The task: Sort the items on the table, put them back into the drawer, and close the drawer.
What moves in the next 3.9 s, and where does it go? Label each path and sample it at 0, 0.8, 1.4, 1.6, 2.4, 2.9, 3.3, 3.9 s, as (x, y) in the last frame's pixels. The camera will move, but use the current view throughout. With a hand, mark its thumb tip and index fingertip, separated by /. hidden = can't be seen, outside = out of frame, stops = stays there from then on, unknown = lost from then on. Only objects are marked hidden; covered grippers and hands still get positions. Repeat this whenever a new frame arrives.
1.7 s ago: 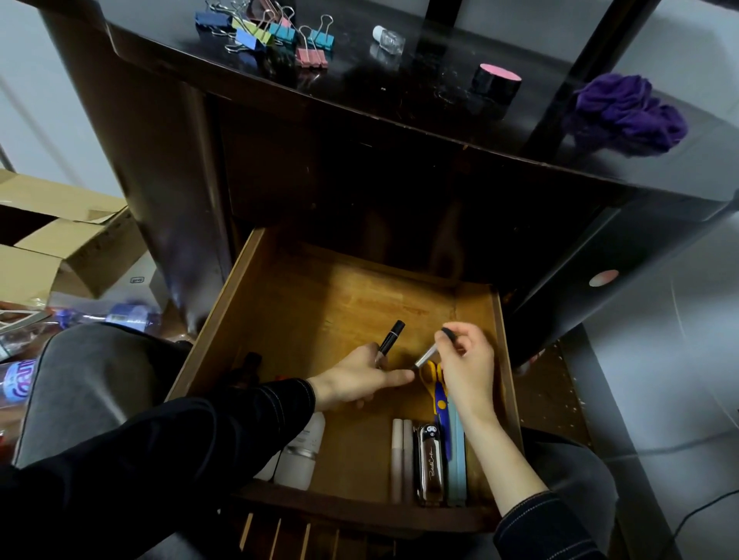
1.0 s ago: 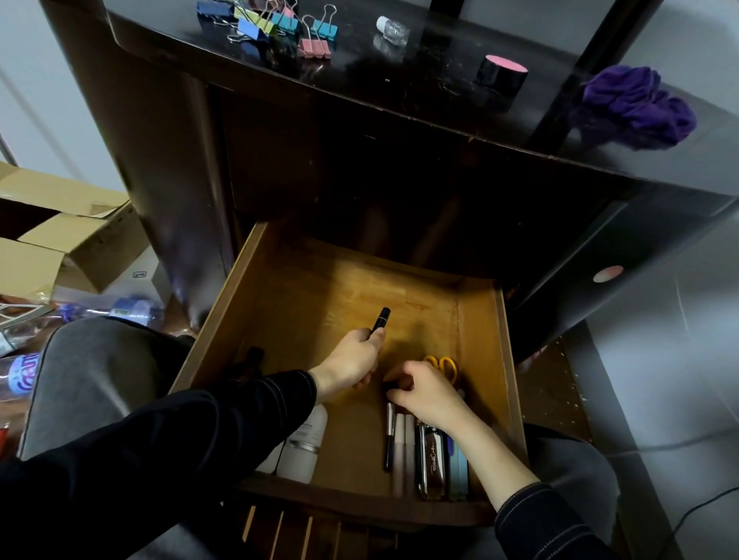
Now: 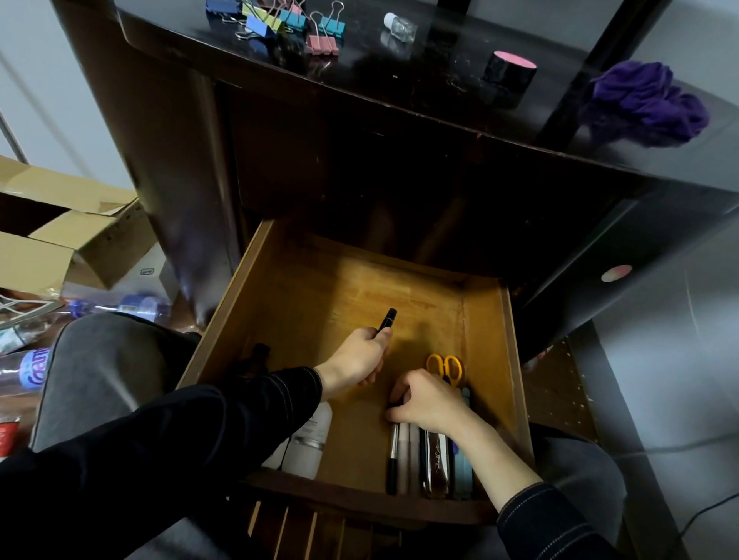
cosmetic tube with black cap: (381, 334) (377, 344) (373, 388) (373, 408) (381, 457) stops
left hand: (387, 326)/(386, 352) (377, 341)/(380, 344) (368, 384)/(375, 384) (369, 404)/(372, 399) (376, 427)/(379, 414) (380, 432)/(373, 425) stops
right hand: (386, 416)/(394, 406) (383, 396)/(389, 390) (387, 412)/(390, 406) (395, 405)/(394, 407) (400, 395)/(410, 409) (400, 392)/(411, 406) (399, 397)/(404, 410) (399, 392)/(411, 406)

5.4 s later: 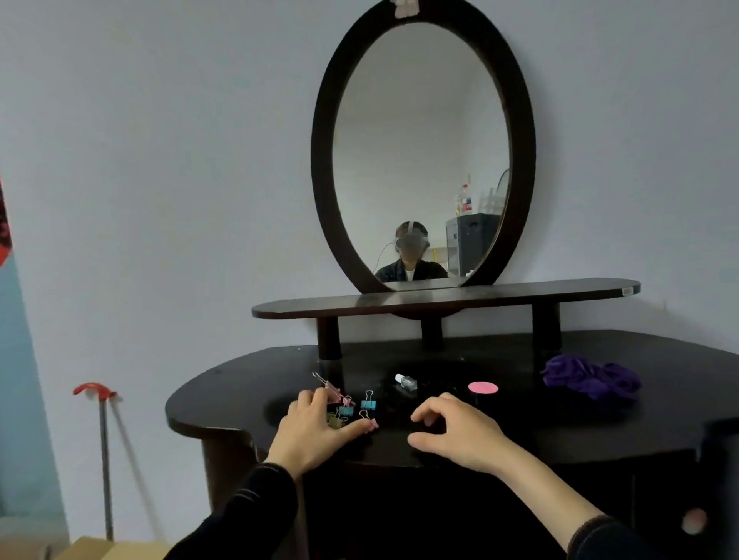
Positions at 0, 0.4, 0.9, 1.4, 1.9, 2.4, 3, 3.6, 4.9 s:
bunch of small colorful binder clips: (344, 415) (347, 414) (340, 407) (330, 408) (342, 404) (358, 398) (375, 391) (409, 380) (402, 385)
small pink binder clip: (372, 425) (372, 425) (355, 420) hidden hidden hidden hidden hidden hidden
left hand: (370, 420)/(339, 398) (359, 414)/(344, 414) (335, 408)/(334, 404) (324, 403)/(325, 410) (349, 401)/(337, 413) (364, 393)/(345, 411) (369, 366)/(374, 371) (401, 367)/(412, 368) (390, 370)/(413, 364)
right hand: (408, 437)/(411, 422) (366, 423)/(374, 383) (349, 420)/(364, 392) (348, 411)/(347, 401) (369, 407)/(380, 403) (392, 402)/(407, 393) (395, 392)/(406, 404) (410, 378)/(416, 389) (395, 358)/(403, 366)

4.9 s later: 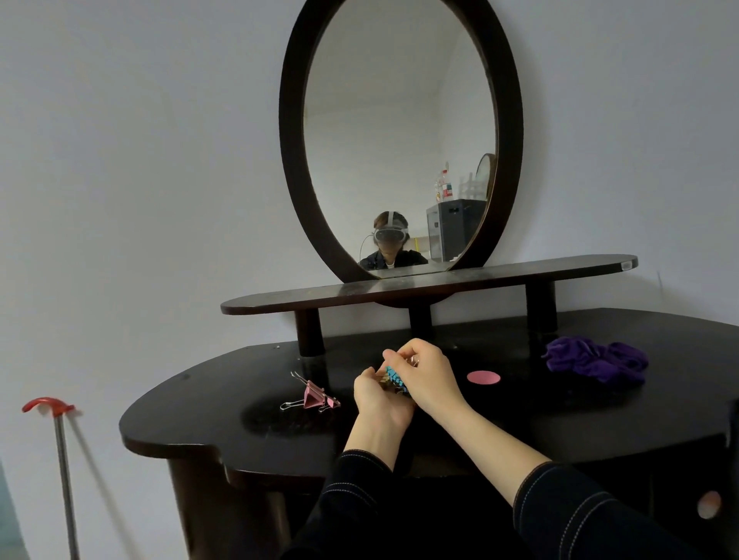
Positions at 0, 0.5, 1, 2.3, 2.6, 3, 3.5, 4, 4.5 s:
bunch of small colorful binder clips: (393, 380) (388, 380) (384, 381) outside outside outside outside outside outside
small pink binder clip: hidden hidden (411, 358) outside outside outside outside outside outside
right hand: (385, 350)/(393, 359) (369, 378)/(379, 373) (408, 346)/(404, 352) outside outside outside outside outside outside

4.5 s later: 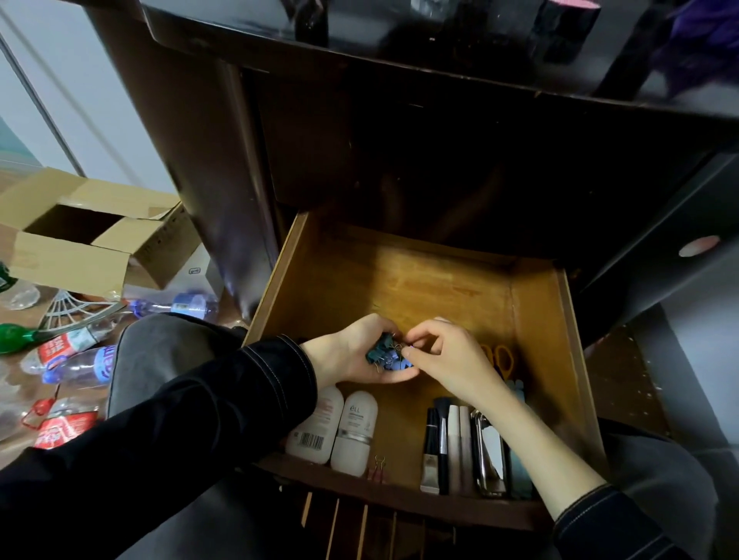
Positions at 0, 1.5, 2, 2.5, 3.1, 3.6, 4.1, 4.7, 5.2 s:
bunch of small colorful binder clips: (388, 353) (376, 329) (378, 330) (388, 347) (376, 335) (381, 336) (380, 338) (388, 350) (393, 348)
small blue binder clip: (400, 364) (402, 431) (400, 468) (394, 479) stops
left hand: (405, 341)/(410, 346) (389, 317)/(398, 321) (390, 319)/(400, 322) (403, 335)/(410, 340) (389, 323)/(398, 326) (394, 324)/(404, 327) (395, 325)/(404, 329) (403, 326)/(415, 340) (402, 322)/(418, 345)
right hand: (403, 351)/(402, 341) (400, 419)/(403, 422) (407, 450)/(410, 460) (405, 458)/(417, 466) (377, 462)/(394, 464) (369, 468)/(395, 460) (373, 464)/(392, 463) (401, 346)/(398, 333) (418, 326)/(413, 326)

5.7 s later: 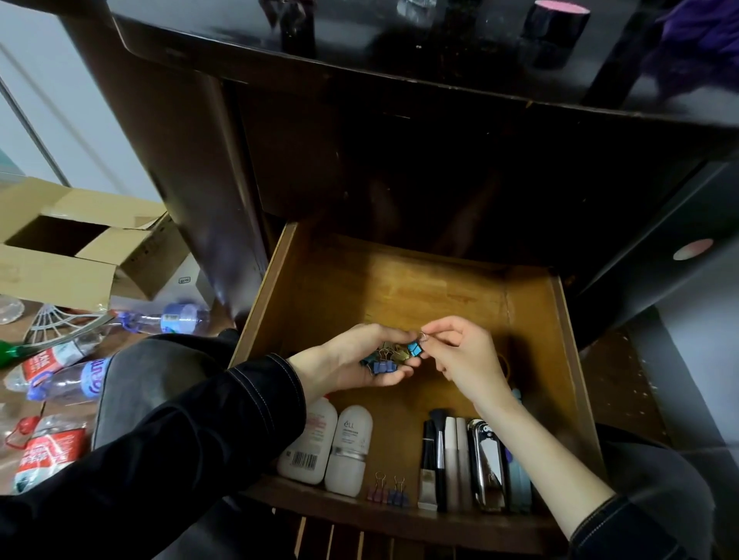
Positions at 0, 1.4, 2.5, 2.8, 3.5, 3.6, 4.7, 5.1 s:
bunch of small colorful binder clips: (387, 358) (371, 343) (380, 357) (384, 360) (373, 354) (374, 355) (378, 356) (384, 356)
small teal binder clip: (415, 349) (379, 482) stops
small yellow binder clip: hidden hidden (396, 356) (400, 358) (404, 463) (403, 469) (398, 486) (398, 486)
left hand: (418, 337)/(422, 351) (378, 317)/(395, 331) (391, 337)/(397, 343) (397, 340)/(403, 347) (384, 346)/(402, 341) (385, 344)/(404, 344) (387, 338)/(407, 344) (392, 331)/(409, 339)
right hand: (423, 338)/(423, 331) (383, 461)/(385, 467) (407, 348)/(405, 341) (408, 348)/(405, 348) (404, 446)/(406, 450) (405, 452)/(406, 455) (395, 460)/(401, 466) (406, 353)/(404, 342)

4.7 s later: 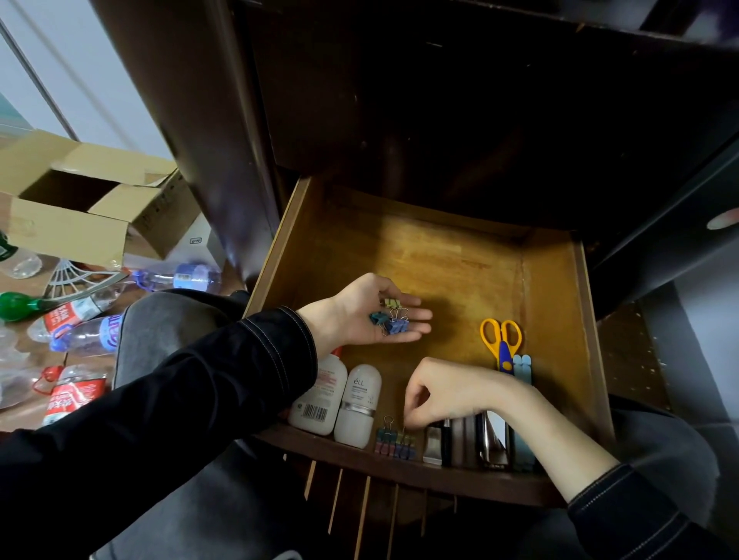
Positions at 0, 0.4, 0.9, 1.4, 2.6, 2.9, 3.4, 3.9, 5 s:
bunch of small colorful binder clips: (389, 318) (395, 318) (390, 315) (377, 309) (370, 298) (374, 300) (396, 319) (389, 307) (389, 307)
small blue binder clip: (398, 326) (404, 325) (411, 320) (398, 407) (390, 426) stops
small blue binder clip: hidden hidden hidden (378, 317) (372, 306) (377, 308) (402, 329) (410, 328) (408, 428)
left hand: (399, 300)/(419, 307) (405, 293)/(421, 302) (401, 294)/(410, 301) (387, 294)/(404, 296) (375, 281)/(393, 282) (380, 283)/(399, 287) (411, 300)/(421, 306) (397, 295)/(413, 304) (393, 291)/(415, 304)
right hand: (403, 416)/(408, 423) (419, 314)/(416, 303) (418, 313)/(414, 313) (397, 394)/(400, 398) (386, 410)/(392, 418) (397, 357)/(403, 374) (409, 320)/(405, 315) (418, 316)/(415, 323) (414, 414)/(413, 420)

